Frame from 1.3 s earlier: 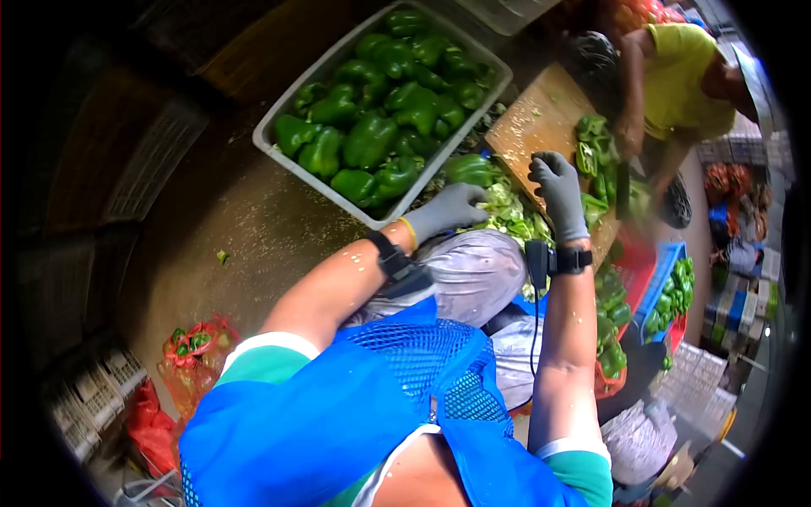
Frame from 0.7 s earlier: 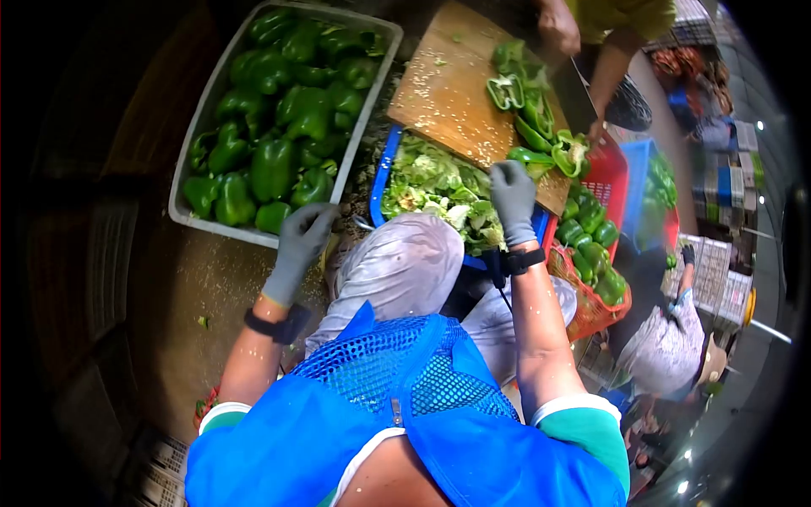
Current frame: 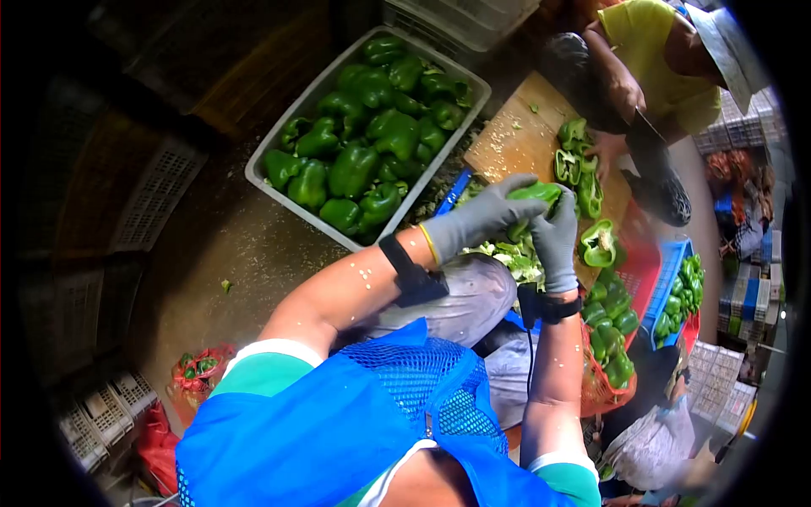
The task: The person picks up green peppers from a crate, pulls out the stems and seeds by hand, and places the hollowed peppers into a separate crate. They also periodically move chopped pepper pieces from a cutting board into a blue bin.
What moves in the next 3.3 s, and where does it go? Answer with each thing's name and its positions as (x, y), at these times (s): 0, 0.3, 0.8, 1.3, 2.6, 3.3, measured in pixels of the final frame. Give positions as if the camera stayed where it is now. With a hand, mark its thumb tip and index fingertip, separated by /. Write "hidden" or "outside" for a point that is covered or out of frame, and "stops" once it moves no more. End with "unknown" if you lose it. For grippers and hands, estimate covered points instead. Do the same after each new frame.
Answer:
green pepper half: (536, 198) (526, 197) (385, 150) (305, 104) stops
green pepper half: hidden hidden (538, 236) (538, 236) (501, 116) (458, 201)
pale pepper seed core: hidden (542, 210) (561, 256) (531, 289) hidden hidden
left hand: (545, 205)/(537, 185) (532, 205)/(527, 185) (399, 167)/(394, 135) (298, 130)/(293, 95) (335, 206)/(329, 177) (460, 175)/(460, 180)
right hand: (532, 205)/(551, 188) (528, 211)/(539, 185) (555, 262)/(561, 245) (522, 299)/(538, 276) (500, 104)/(494, 97) (475, 181)/(483, 166)

